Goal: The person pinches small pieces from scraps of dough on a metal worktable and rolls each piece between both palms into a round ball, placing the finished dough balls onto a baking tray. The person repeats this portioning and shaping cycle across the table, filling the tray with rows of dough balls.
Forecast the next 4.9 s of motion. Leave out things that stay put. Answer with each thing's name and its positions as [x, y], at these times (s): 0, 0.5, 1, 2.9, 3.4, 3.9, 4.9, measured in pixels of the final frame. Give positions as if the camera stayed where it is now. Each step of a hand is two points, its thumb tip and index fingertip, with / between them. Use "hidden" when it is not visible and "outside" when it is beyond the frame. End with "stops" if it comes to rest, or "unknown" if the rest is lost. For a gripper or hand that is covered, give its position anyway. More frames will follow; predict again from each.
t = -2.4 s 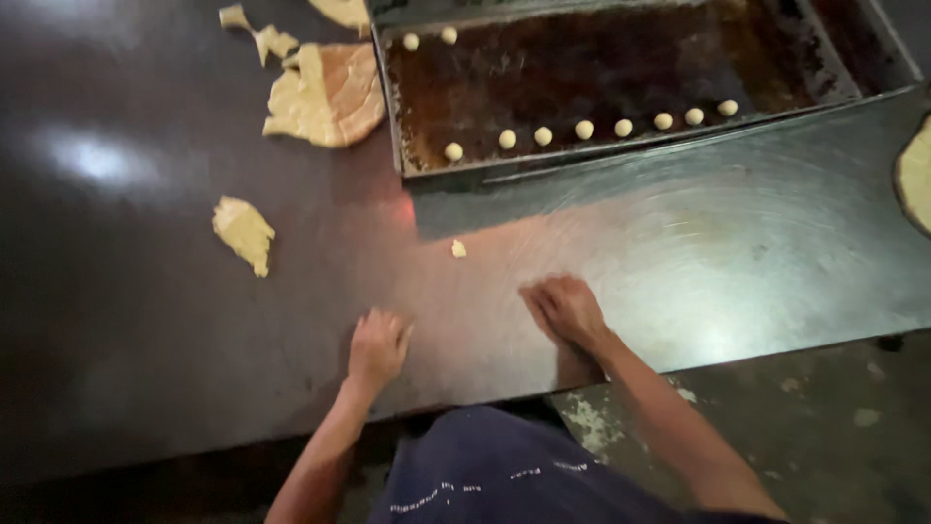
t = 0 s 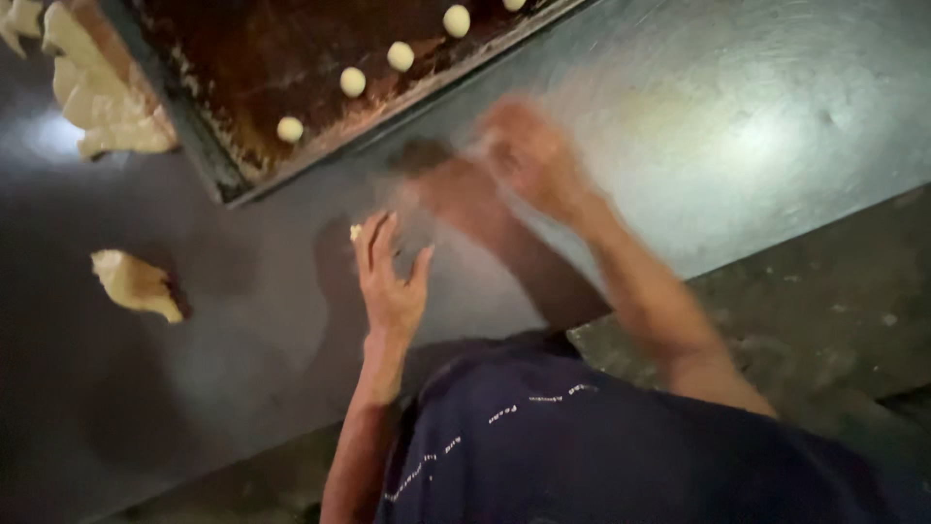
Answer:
left hand: [427, 253]/[395, 224] [429, 283]/[413, 258] [440, 276]/[422, 247] unknown

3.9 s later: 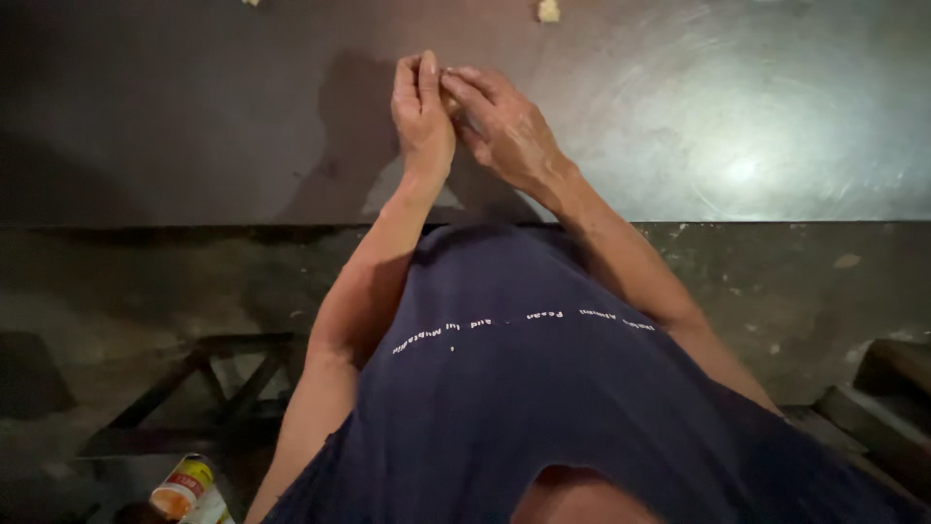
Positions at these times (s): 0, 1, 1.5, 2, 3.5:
small dough piece: [548, 12] [540, 25] [546, 71] [502, 134] [473, 159]
left hand: [426, 60]/[438, 68] [443, 101]/[428, 102] [560, 50]/[557, 41] [506, 118]/[518, 91] [366, 205]/[363, 194]
right hand: [463, 123]/[448, 76] [536, 11]/outside [562, 54]/[561, 48] [618, 159]/[633, 161] [636, 170]/[641, 148]

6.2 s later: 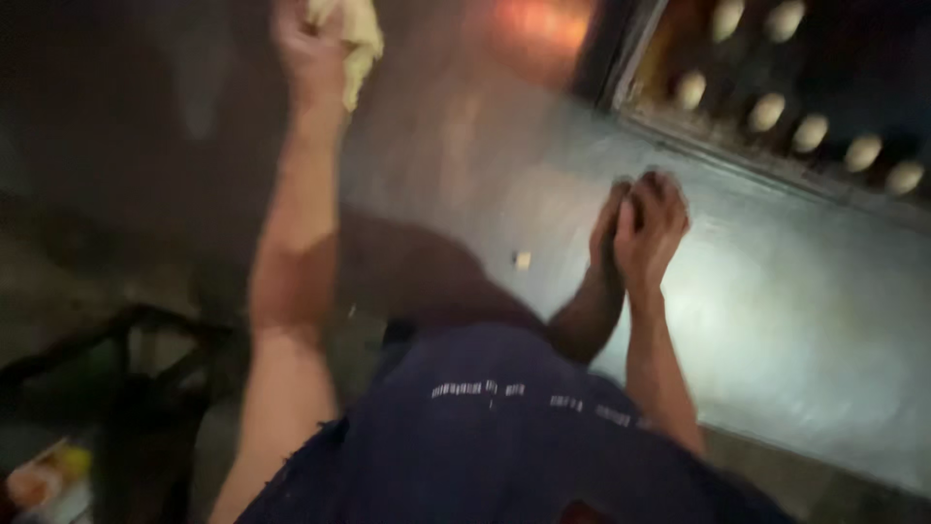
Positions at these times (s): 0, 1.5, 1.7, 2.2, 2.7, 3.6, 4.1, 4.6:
left hand: outside [506, 195]/[509, 173] [477, 226]/[480, 205] [476, 212]/[474, 199] [436, 256]/[446, 242] [401, 226]/[364, 189] [400, 232]/[368, 197] [442, 256]/[418, 209]
right hand: [624, 197]/[634, 181] [599, 251]/[604, 253] [620, 286]/[622, 285] [667, 275]/[668, 277] [614, 299]/[620, 296] unknown

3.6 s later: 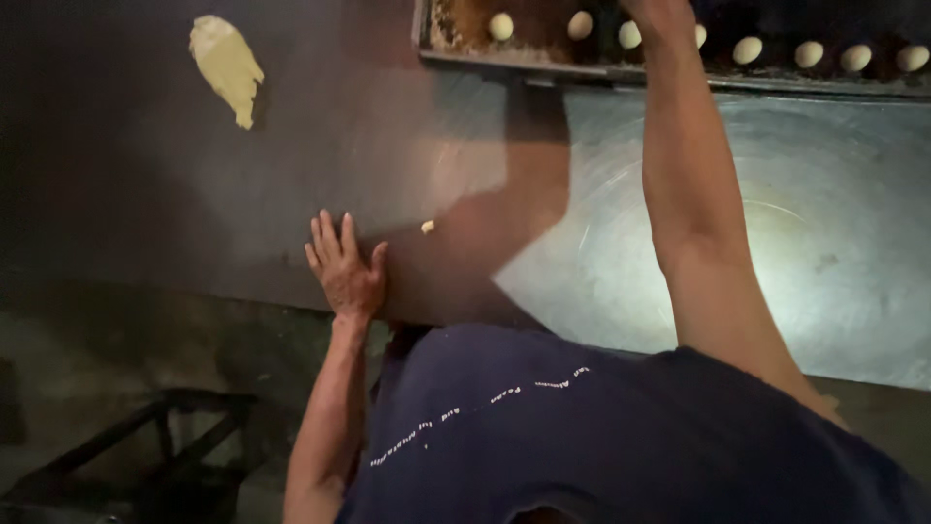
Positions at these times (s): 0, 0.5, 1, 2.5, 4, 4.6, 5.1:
pale dough portion: hidden hidden hidden [129, 58] [390, 251] hidden hidden
left hand: [377, 237]/[339, 212] [377, 242]/[345, 219] [415, 253]/[386, 217] [127, 37]/[135, 48] [393, 232]/[387, 223] unknown

